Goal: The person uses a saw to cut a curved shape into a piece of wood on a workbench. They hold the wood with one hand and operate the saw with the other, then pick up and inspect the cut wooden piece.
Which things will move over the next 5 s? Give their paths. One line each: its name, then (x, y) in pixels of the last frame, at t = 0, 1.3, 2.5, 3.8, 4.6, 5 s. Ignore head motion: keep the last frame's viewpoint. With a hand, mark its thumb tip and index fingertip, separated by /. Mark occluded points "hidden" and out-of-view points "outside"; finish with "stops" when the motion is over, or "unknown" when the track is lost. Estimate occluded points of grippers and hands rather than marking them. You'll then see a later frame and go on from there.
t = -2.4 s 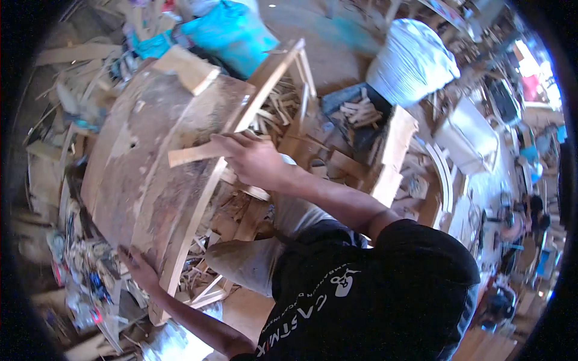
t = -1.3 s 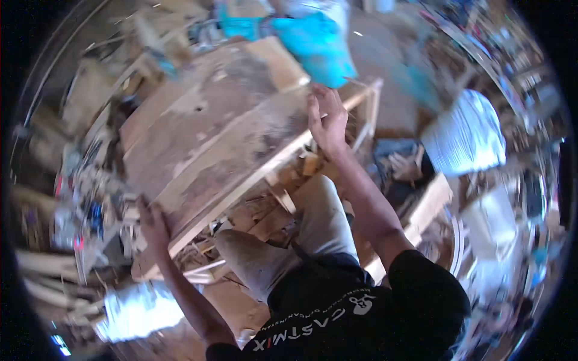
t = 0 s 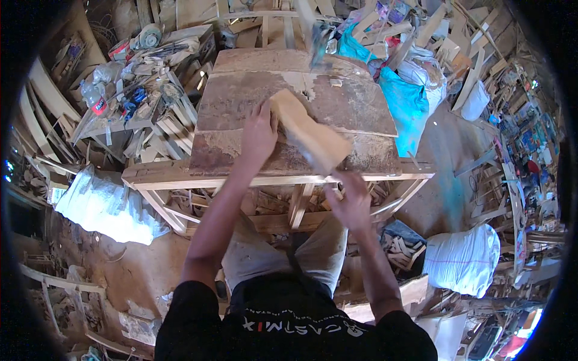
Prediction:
curved light wooden block: (309, 132) (294, 136) (295, 130) (295, 128) (305, 128) (311, 129)
left hand: (276, 114)/(272, 105) (290, 83)/(286, 68) (290, 78)/(285, 67) (291, 78)/(287, 69) stops
right hand: (328, 186)/(340, 164) (306, 159)/(311, 131) (302, 147)/(307, 124) (303, 144)/(307, 123) (322, 142)/(321, 124) (328, 140)/(324, 125)

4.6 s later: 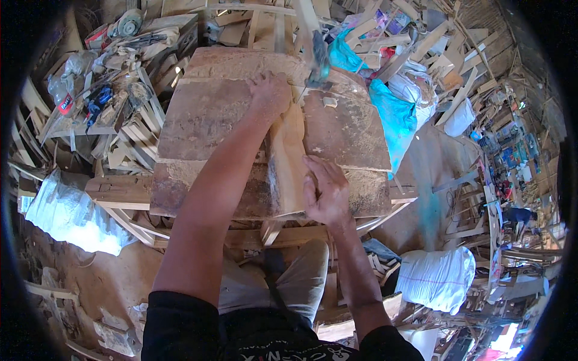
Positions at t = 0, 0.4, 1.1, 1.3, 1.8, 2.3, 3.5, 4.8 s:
curved light wooden block: (287, 151) (293, 151) (292, 151) (292, 150) (292, 150) (295, 147) (291, 144) (293, 139)
left hand: (280, 92)/(277, 79) (282, 89)/(278, 80) (280, 86)/(276, 79) (282, 86)/(278, 76) (280, 85)/(277, 77) (285, 86)/(282, 76) (282, 81)/(278, 74) (283, 76)/(280, 69)
right hand: (309, 179)/(310, 158) (316, 178)/(314, 159) (320, 173)/(313, 156) (322, 172)/(316, 154) (321, 171)/(314, 153) (323, 169)/(317, 152) (321, 167)/(316, 148) (322, 162)/(316, 144)

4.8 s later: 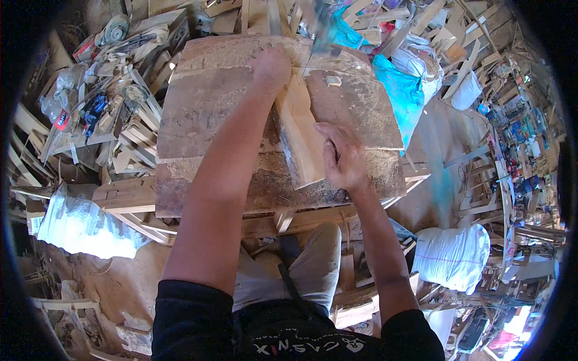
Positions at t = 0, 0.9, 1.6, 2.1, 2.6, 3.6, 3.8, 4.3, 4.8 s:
curved light wooden block: (297, 122) (296, 119) (295, 116) (296, 114) (293, 113) (295, 110) (296, 108) (295, 105) (295, 103)
left hand: (281, 58)/(277, 52) (281, 56)/(277, 52) (280, 56)/(275, 50) (281, 54)/(277, 51) (278, 53)/(274, 49) (282, 51)/(279, 47) (282, 51)/(279, 46) (283, 49)/(280, 45) (286, 47)/(282, 45)
right hand: (330, 144)/(322, 126) (329, 141)/(320, 123) (328, 138)/(319, 120) (329, 137)/(321, 119) (325, 135)/(318, 117) (320, 133)/(324, 112) (320, 132)/(323, 112) (318, 129)/(320, 110) (318, 128)/(320, 108)

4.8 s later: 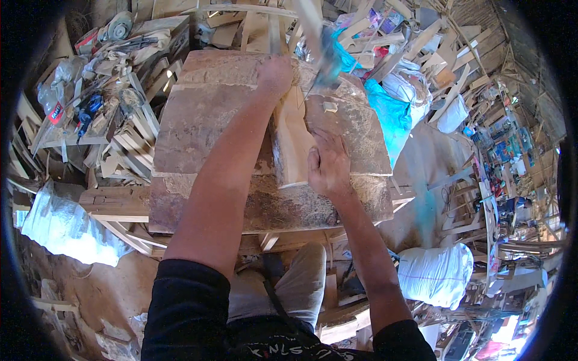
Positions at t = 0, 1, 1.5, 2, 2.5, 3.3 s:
curved light wooden block: (291, 125) (291, 121) (289, 121) (286, 120) (285, 117) (282, 116)
right hand: (313, 152)/(316, 133) (315, 148)/(314, 129) (310, 146)/(313, 129) (308, 144)/(311, 128) (308, 142)/(311, 125) (299, 140)/(306, 124)

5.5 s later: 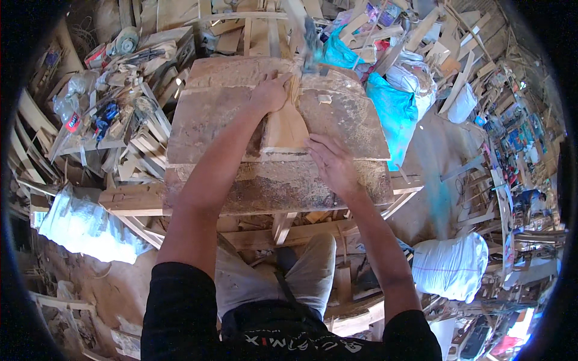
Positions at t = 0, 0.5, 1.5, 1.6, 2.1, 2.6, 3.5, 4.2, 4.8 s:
curved light wooden block: (286, 113) (285, 113) (285, 111) (283, 110) (285, 107) (285, 105) (283, 104) stops
left hand: (287, 84)/(289, 74) (298, 90)/(287, 71) (302, 91)/(290, 70) (302, 91)/(290, 68) (303, 91)/(292, 68) (302, 89)/(293, 68) (306, 86)/(299, 67) (302, 86)/(295, 66) (299, 83)/(294, 65)
right hand: (313, 155)/(310, 142) (311, 150)/(308, 142) (307, 146)/(305, 138) (306, 146)/(304, 137) (307, 145)/(304, 136) (306, 143)/(304, 135) (306, 141)/(304, 132) (302, 137)/(301, 130) (301, 136)/(299, 128)

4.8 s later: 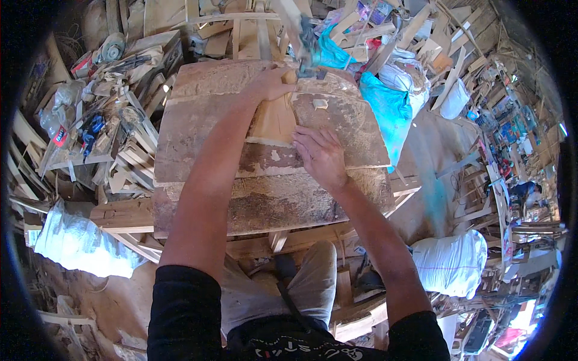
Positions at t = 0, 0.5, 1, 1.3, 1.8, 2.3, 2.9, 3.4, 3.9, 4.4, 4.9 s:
curved light wooden block: (275, 107) (274, 107) (273, 105) (274, 104) (271, 103) (271, 102) (274, 101) (276, 100) (275, 100) (280, 98) (281, 94)
small pale wood chip: (320, 104) (320, 104) (320, 104) (320, 104) (320, 104) (320, 104) (320, 104) (323, 115) hidden hidden hidden
left hand: (294, 87)/(289, 68) (292, 86)/(289, 67) (293, 85)/(289, 66) (293, 86)/(290, 68) (291, 83)/(288, 67) (290, 83)/(288, 65) (283, 85)/(285, 70) (272, 107)/(272, 90) (271, 107)/(269, 92) (275, 105)/(272, 86) (275, 101)/(271, 91)
right hand: (298, 146)/(297, 137) (298, 144)/(297, 135) (297, 142)/(295, 133) (296, 142)/(294, 133) (294, 141)/(292, 131) (293, 139)/(292, 130) (296, 137)/(294, 131) (316, 112)/(315, 104) (285, 90)/(291, 89) (287, 87)/(293, 81) (286, 85)/(293, 82)

